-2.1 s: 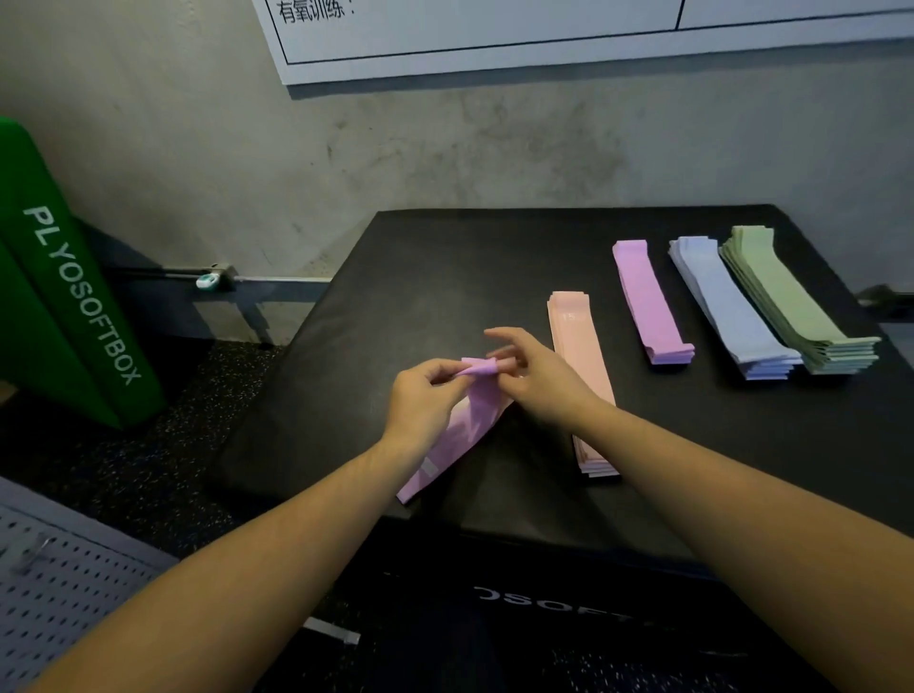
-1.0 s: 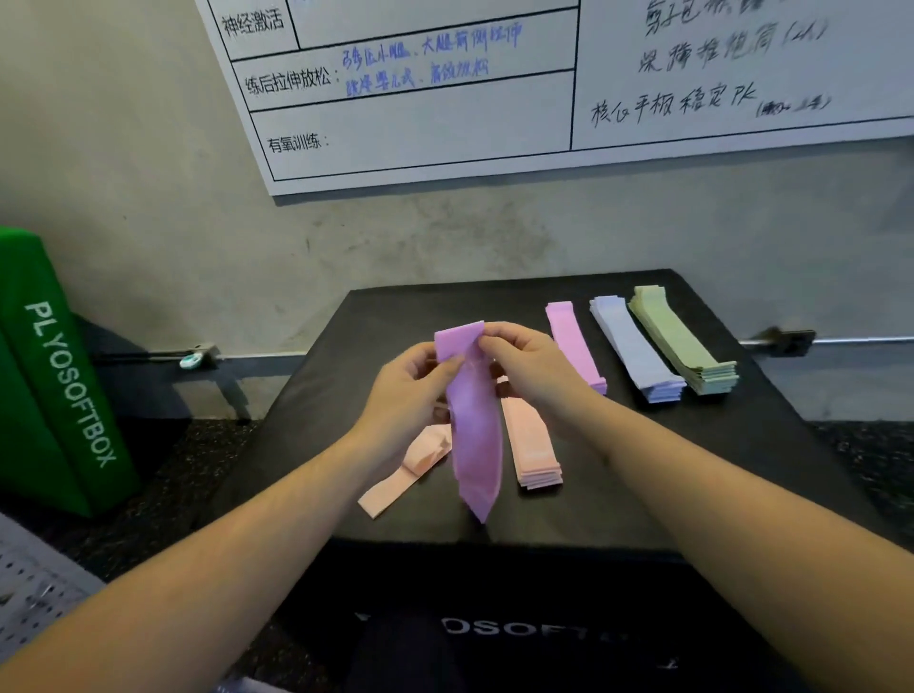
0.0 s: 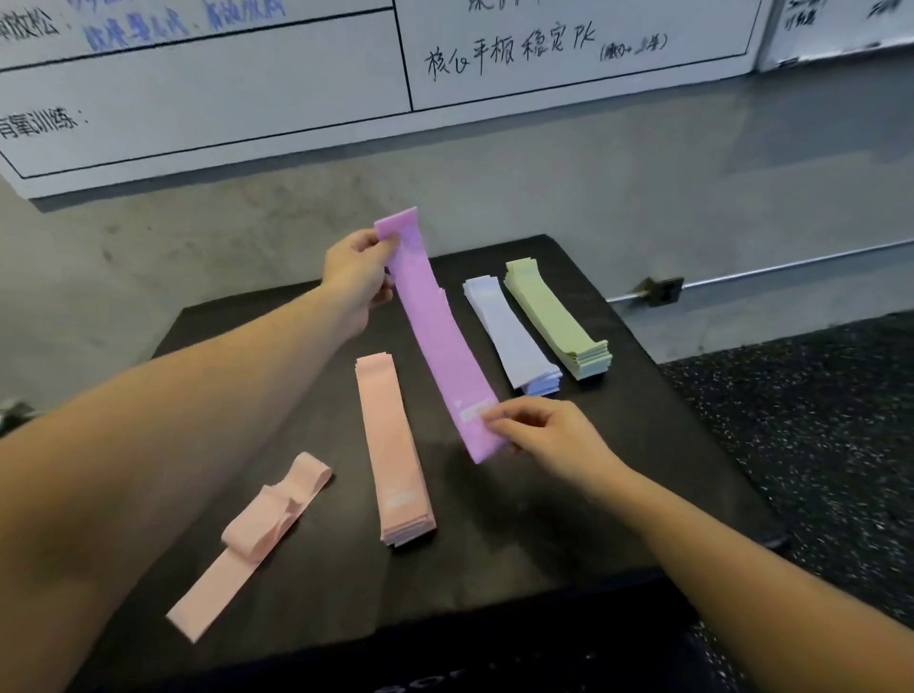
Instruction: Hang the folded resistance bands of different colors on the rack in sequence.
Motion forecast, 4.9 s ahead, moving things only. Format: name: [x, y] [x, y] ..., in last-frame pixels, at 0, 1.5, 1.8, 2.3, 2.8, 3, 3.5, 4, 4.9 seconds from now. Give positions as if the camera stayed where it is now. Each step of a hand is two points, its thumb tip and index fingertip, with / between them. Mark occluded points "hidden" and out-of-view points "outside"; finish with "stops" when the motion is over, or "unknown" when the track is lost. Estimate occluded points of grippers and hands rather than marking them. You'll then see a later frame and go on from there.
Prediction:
single peach resistance band: [254, 540] [254, 540] [254, 540] [260, 544] [261, 547] [254, 548] [248, 532] [314, 422] [393, 440]
left hand: [393, 242]/[398, 242] [413, 296]/[413, 284] [373, 328]/[375, 322] [287, 497]/[305, 486] [260, 545]/[273, 534] [241, 519]/[260, 519] [225, 423]/[227, 420] [245, 284]/[245, 286] [382, 357]/[381, 358]
right hand: [492, 422]/[483, 416] [450, 394]/[448, 382] [416, 401]/[412, 393] [368, 460]/[363, 454] [355, 494]/[351, 491] [341, 500]/[331, 498] [249, 494]/[271, 493] [350, 471]/[349, 445] [403, 495]/[430, 487]

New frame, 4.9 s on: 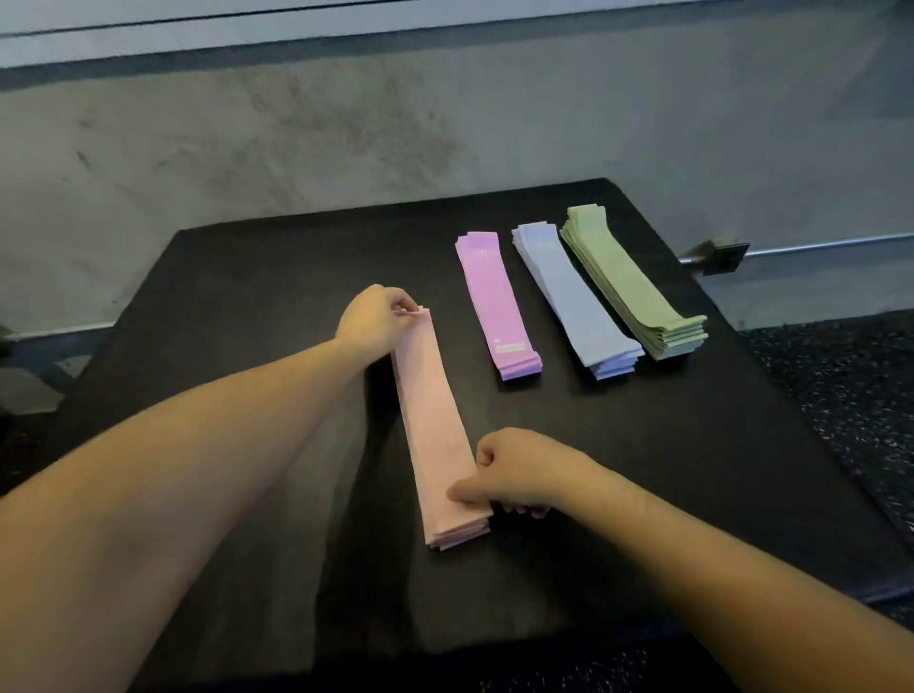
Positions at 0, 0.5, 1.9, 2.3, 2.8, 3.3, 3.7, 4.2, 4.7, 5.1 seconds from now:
stack of green resistance bands: [628, 283] [628, 283] [617, 294] [640, 261] [607, 262] [301, 483] [214, 550] [220, 544] [237, 539] [168, 577]
left hand: [419, 313]/[416, 313] [452, 281]/[452, 273] [591, 231]/[582, 227] [619, 184]/[639, 170] [526, 213]/[546, 170] [171, 552]/[195, 446] [89, 624]/[118, 552] [156, 605]/[154, 514] [172, 592]/[165, 537] [79, 658]/[58, 619]
right hand: [450, 491]/[484, 484] [509, 370]/[532, 397] [651, 316]/[664, 299] [661, 312]/[665, 289] [667, 327]/[686, 313] [440, 452]/[423, 425] [317, 522]/[313, 481] [279, 544]/[282, 461] [293, 543]/[298, 485] [261, 539]/[260, 507]

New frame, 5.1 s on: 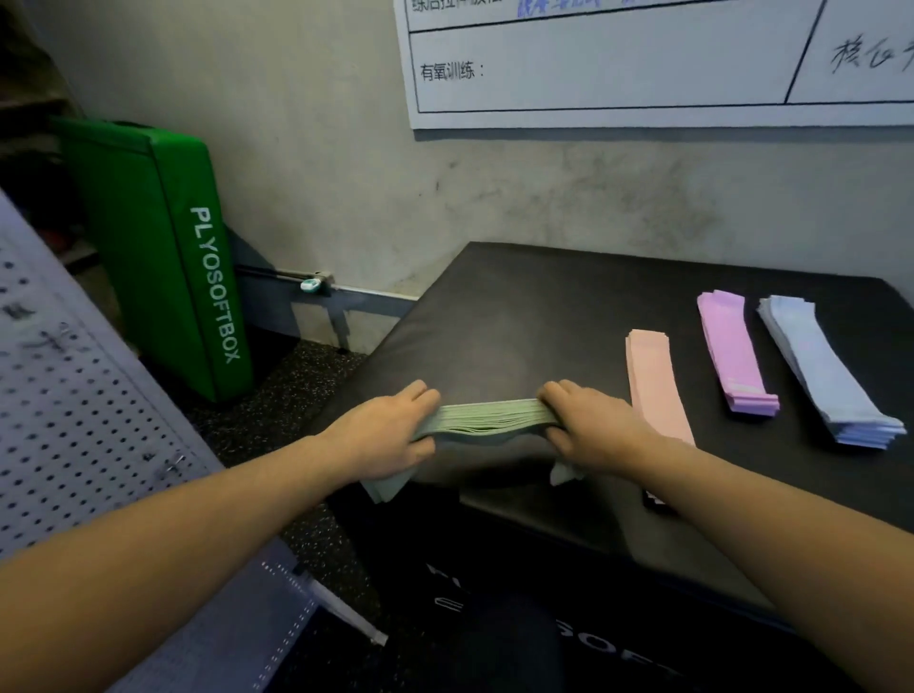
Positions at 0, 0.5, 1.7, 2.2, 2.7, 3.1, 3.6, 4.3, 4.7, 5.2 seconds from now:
stack of green resistance bands: [488, 420] [266, 385] [110, 343] [109, 342] [90, 339] [51, 345] stops
stack of peach resistance bands: [658, 393] [658, 393] [658, 393] [658, 393] [658, 393] [658, 393] [658, 393] [658, 393] [692, 412] [672, 393]
left hand: [436, 440]/[430, 416] [120, 473]/[68, 450] outside outside outside [257, 322]/[243, 313] [569, 375]/[563, 369] [646, 346]/[645, 321] [650, 344]/[653, 330] [592, 337]/[594, 315]
right hand: [539, 426]/[541, 407] [287, 394]/[281, 362] [80, 367]/[54, 305] [67, 368]/[45, 305] [204, 340]/[191, 291] [436, 370]/[420, 353] [656, 400]/[653, 385] [669, 412]/[668, 401] [667, 413]/[676, 392] [650, 423]/[654, 417]

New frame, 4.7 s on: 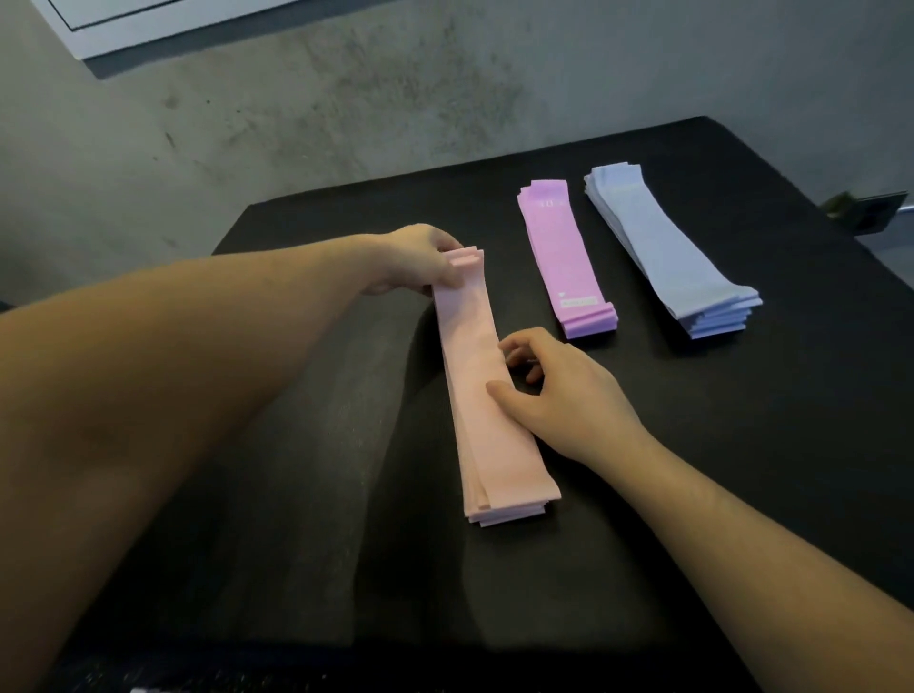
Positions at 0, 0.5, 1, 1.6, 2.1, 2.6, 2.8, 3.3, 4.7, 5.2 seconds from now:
stack of peach resistance bands: [486, 389] [388, 405] [181, 540] [172, 578] [188, 569] [194, 571] [6, 625] outside outside hidden
left hand: [461, 280]/[466, 257] [321, 311]/[318, 274] [176, 457]/[216, 400] [195, 512]/[230, 449] [216, 496]/[220, 478] [229, 503]/[230, 486] [123, 546]/[116, 521] outside outside outside
right hand: [486, 379]/[496, 340] [465, 402]/[477, 386] [383, 442]/[369, 417] [393, 470]/[382, 446] [383, 463]/[392, 430] [388, 465]/[393, 442] [307, 460]/[316, 441] outside outside outside

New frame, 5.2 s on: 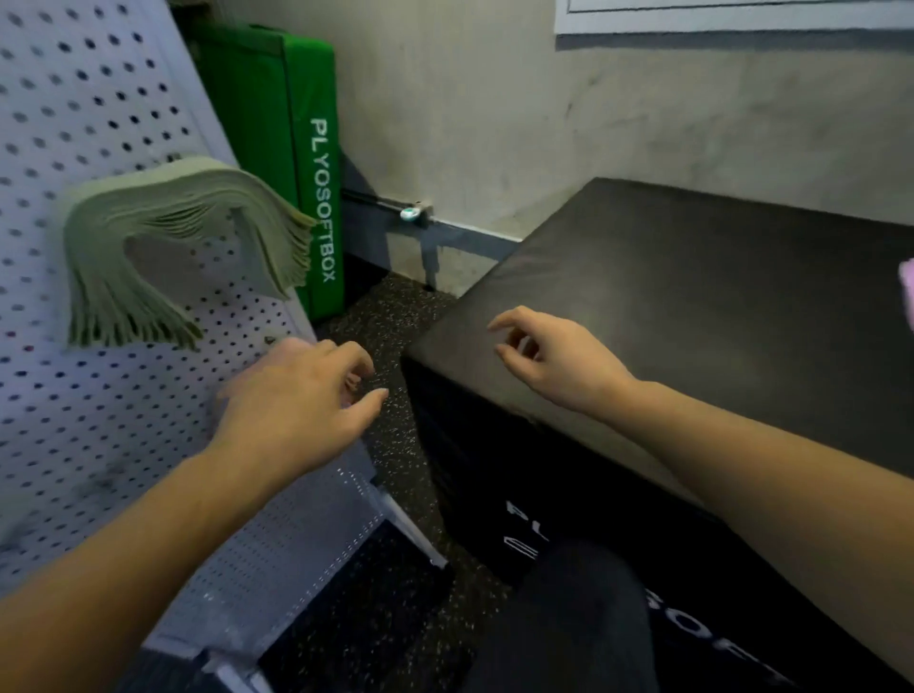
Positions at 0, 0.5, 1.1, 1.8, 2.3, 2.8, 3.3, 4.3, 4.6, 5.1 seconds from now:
stack of purple resistance bands: [907, 289] [907, 289] [907, 289] outside [909, 296] [810, 333] [730, 397] [726, 400] [725, 401] [722, 393]
left hand: [394, 386]/[378, 372] [725, 342]/[709, 340] outside outside [899, 223]/[897, 211] [735, 275]/[733, 256] [633, 362]/[658, 320] [632, 377]/[651, 362] [641, 374]/[647, 366] [662, 378]/[666, 368]
right hand: [498, 349]/[489, 331] [887, 388]/[875, 370] outside outside outside outside [876, 435]/[840, 403] [847, 431]/[834, 407] [830, 428]/[831, 406] [829, 422]/[824, 407]

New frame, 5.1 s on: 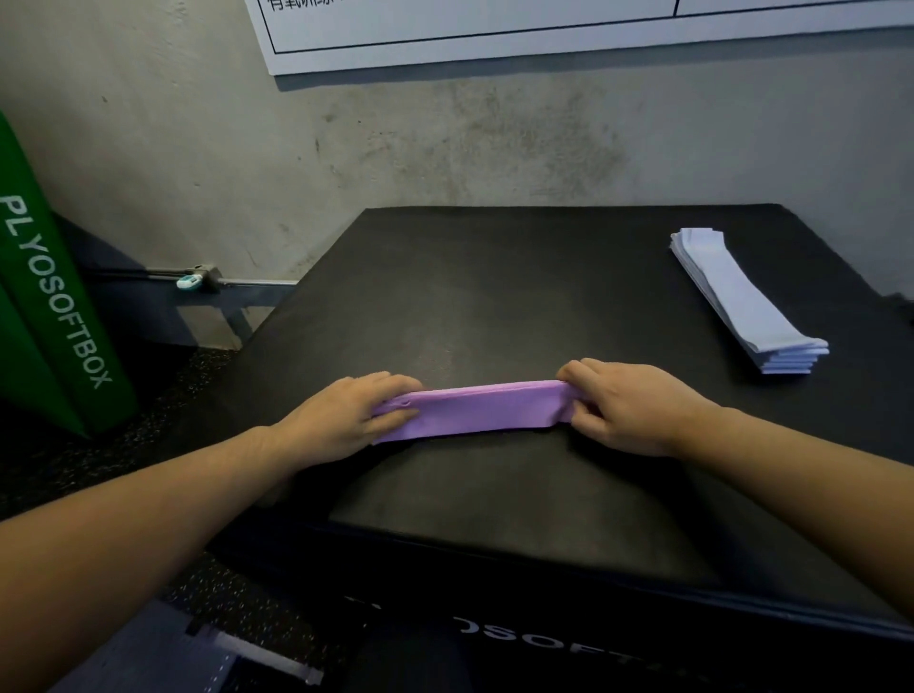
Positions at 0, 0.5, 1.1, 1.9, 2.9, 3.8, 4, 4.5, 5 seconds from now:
stack of purple resistance bands: [478, 409] [481, 383] outside hidden hidden hidden hidden hidden hidden
left hand: [417, 415]/[427, 398] [400, 393]/[397, 392] outside unknown
right hand: [564, 408]/[560, 394] [563, 384]/[560, 381] [151, 411]/[146, 397] unknown

